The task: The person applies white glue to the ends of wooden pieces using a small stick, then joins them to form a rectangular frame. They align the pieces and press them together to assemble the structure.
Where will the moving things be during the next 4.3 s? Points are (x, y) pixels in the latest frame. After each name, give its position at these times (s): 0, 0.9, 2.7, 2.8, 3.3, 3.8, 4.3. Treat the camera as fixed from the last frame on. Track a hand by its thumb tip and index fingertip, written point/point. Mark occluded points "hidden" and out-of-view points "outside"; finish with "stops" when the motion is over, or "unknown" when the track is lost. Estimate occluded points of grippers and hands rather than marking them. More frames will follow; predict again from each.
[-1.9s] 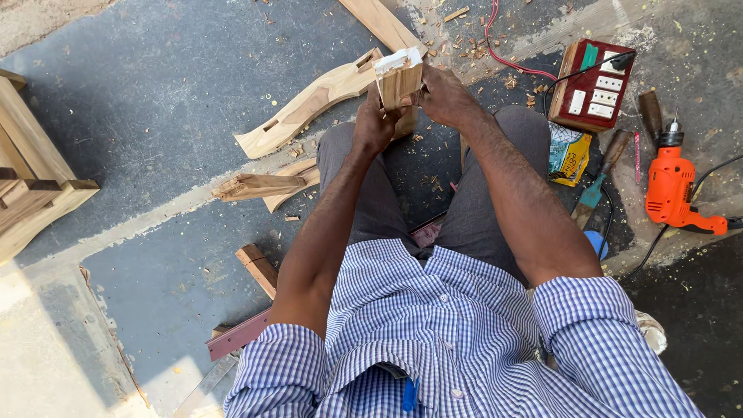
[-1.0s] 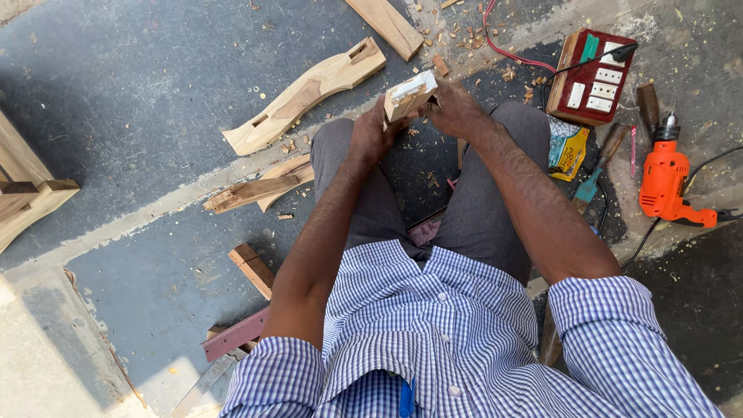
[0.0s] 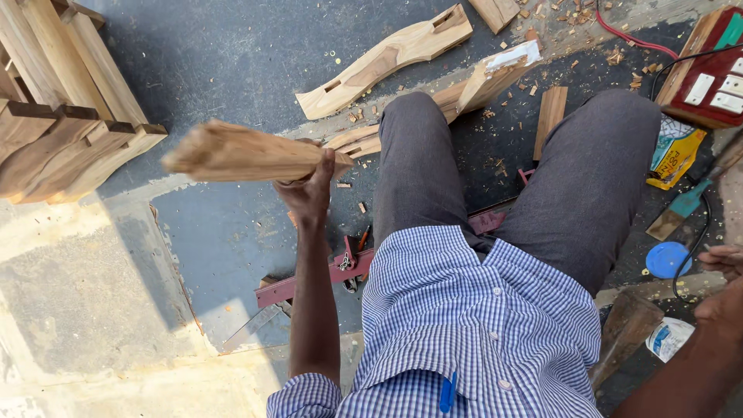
long wooden rail with tenons: (255, 157) (622, 202) (673, 236) (674, 230) (646, 180) (642, 135) (676, 159)
small glue stick: hidden (673, 388) hidden hidden (716, 408) stops
left hand: (332, 150)/(319, 143) (624, 219)/(615, 183) (671, 134)/(699, 130) (676, 122)/(705, 119) (643, 123)/(679, 118) (657, 162)/(681, 139) (719, 192)/(693, 139)
right hand: (729, 254)/(709, 260) (658, 393)/(638, 395) (680, 270)/(659, 231) (647, 268)/(690, 240) (592, 292)/(720, 318) (586, 267)/(673, 272) (617, 287)/(615, 249)

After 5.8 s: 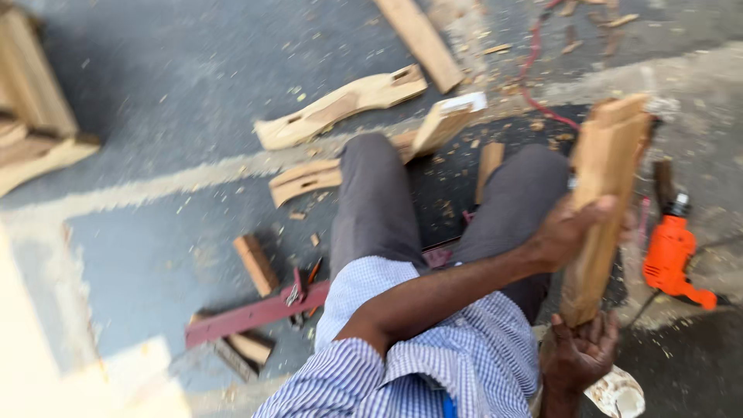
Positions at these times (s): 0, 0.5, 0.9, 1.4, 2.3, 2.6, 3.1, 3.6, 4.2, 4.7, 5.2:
long wooden rail with tenons: (601, 207) (610, 205) (538, 203) (539, 217) (540, 211) (568, 240) (554, 266) (555, 268) (551, 266) (528, 244) (527, 239)
small glue stick: outside outside outside outside outside outside (717, 345) (725, 323) outside (725, 330) (702, 314)
left hand: (607, 201)/(625, 205) (618, 166)/(631, 172) (550, 199)/(574, 194) (546, 208)/(557, 214) (544, 200)/(551, 211) (579, 229)/(564, 246) (568, 262)/(546, 272) (574, 264)/(555, 271) (558, 279)/(552, 261) (514, 255)/(578, 238) (516, 254)/(577, 232)
right hand: (556, 320)/(608, 310) (569, 307)/(627, 293) (537, 344)/(609, 343) outside outside outside (689, 381)/(711, 381) (683, 357)/(713, 363) (712, 373)/(730, 373) (688, 372)/(703, 367) (659, 363)/(678, 357)

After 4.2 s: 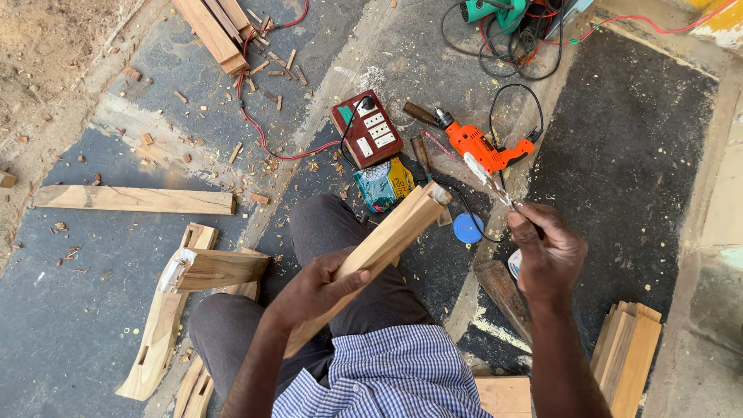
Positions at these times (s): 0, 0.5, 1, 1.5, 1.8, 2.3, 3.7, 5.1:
long wooden rail with tenons: (365, 265) (346, 259) (343, 256) (346, 263) (343, 258) (341, 262) (329, 254) (358, 243)
small glue stick: (489, 182) (468, 204) (454, 203) (446, 193) (450, 200) (447, 198) hidden (441, 188)
left hand: (368, 274)/(370, 254) (355, 269)/(361, 226) (357, 267)/(357, 223) (360, 269)/(361, 227) (361, 270)/(353, 223) (355, 270)/(351, 226) (340, 282)/(313, 232) (368, 287)/(340, 230)
right hand: (513, 219)/(520, 208) (497, 239)/(501, 225) (486, 247)/(488, 232) (477, 224)/(477, 211) (487, 241)/(489, 228) (483, 229)/(486, 220) (555, 288)/(551, 287) (465, 220)/(468, 212)

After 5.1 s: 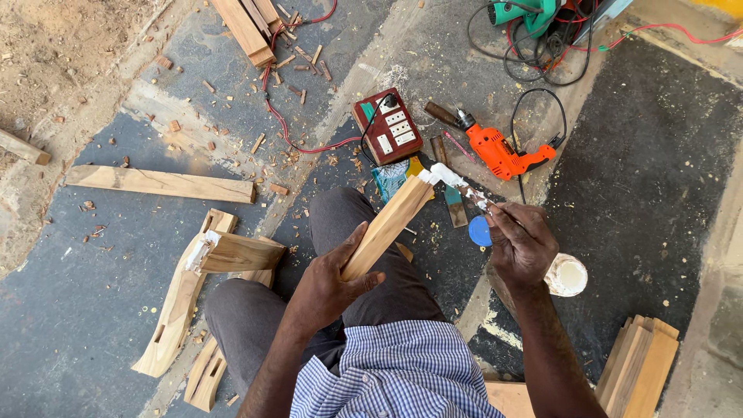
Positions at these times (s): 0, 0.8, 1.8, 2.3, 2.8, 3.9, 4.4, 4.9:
long wooden rail with tenons: (377, 238) (362, 254) (362, 249) (364, 247) (307, 260) (323, 272) (330, 234) (324, 162)
small glue stick: (463, 188) (450, 213) (447, 227) (558, 229) hidden (445, 208) (504, 173) (565, 226)
left hand: (385, 281)/(360, 224) (349, 292)/(356, 234) (363, 296)/(353, 232) (357, 284)/(343, 237) (332, 289)/(303, 261) (353, 265)/(341, 237) (343, 246)/(328, 204) (310, 132)/(333, 121)
right hand: (485, 221)/(490, 213) (500, 240)/(500, 223) (484, 265)/(487, 254) (577, 257)/(577, 254) (575, 294)/(572, 294) (478, 244)/(480, 234) (515, 218)/(522, 216) (574, 212)/(577, 209)

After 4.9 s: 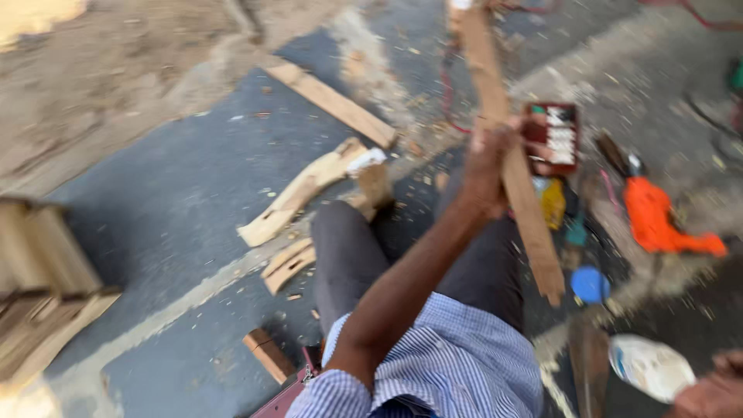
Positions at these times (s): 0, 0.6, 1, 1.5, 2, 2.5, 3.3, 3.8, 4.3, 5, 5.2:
long wooden rail with tenons: (509, 151) (494, 171) (461, 182) (482, 194) (497, 183) (496, 185) (494, 191) (490, 194) (491, 202) (508, 198) (508, 195)
small glue stick: (721, 347) outside outside outside (600, 344) (579, 327) (586, 331) (584, 332) (601, 342) (600, 300) (594, 301)
left hand: (518, 117)/(538, 117) (507, 151)/(479, 148) (468, 154)/(471, 160) (480, 173)/(497, 175) (502, 153)/(509, 155) (511, 157)/(508, 167) (505, 161)/(504, 166) (500, 166)/(501, 173) (491, 164)/(496, 173) (493, 145)/(511, 165) (490, 142)/(509, 162)
right hand: outside outside outside outside (631, 391)/(620, 379) (616, 368)/(612, 354) (606, 377)/(615, 364) (602, 381)/(611, 368) (619, 396)/(624, 389) (585, 349)/(602, 343) (580, 347)/(601, 347)

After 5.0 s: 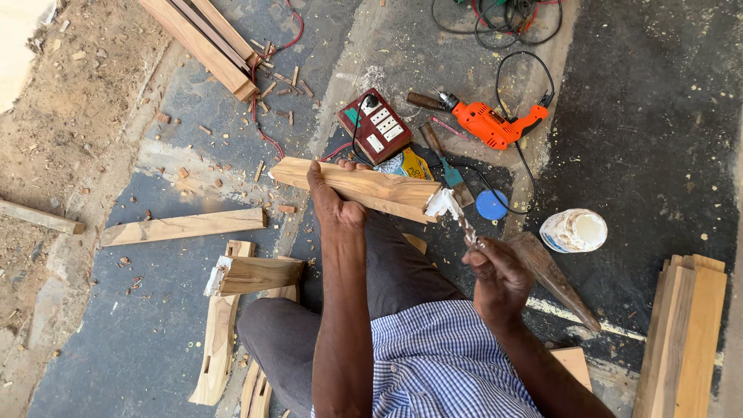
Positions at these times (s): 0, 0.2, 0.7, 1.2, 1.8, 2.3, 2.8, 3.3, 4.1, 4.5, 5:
long wooden rail with tenons: (358, 189) (356, 186) (361, 187) (359, 187) (291, 203) (295, 204) (310, 193) (307, 184) (311, 188) (315, 190) (295, 189)
small glue stick: (460, 217) (456, 222) (472, 194) (470, 191) (622, 248) (611, 272) (466, 238) (446, 233) (453, 228) (464, 216) (459, 226)
left hand: (313, 161)/(337, 165) (309, 160)/(335, 163) (309, 161)/(334, 164) (303, 163)/(333, 164) (272, 193)/(278, 193) (269, 189)/(295, 183) (297, 169)/(291, 177) (301, 161)/(290, 176) (303, 166)/(294, 179) (304, 166)/(299, 175) (273, 187)/(293, 179)
right hand: (479, 260)/(483, 248) (475, 262)/(483, 251) (482, 236)/(493, 226) (479, 234)/(486, 220) (642, 254)/(642, 252) (631, 288)/(626, 285) (509, 259)/(501, 247) (484, 247)/(482, 237) (485, 245)/(482, 235) (499, 241)/(498, 231) (494, 251)/(493, 237)

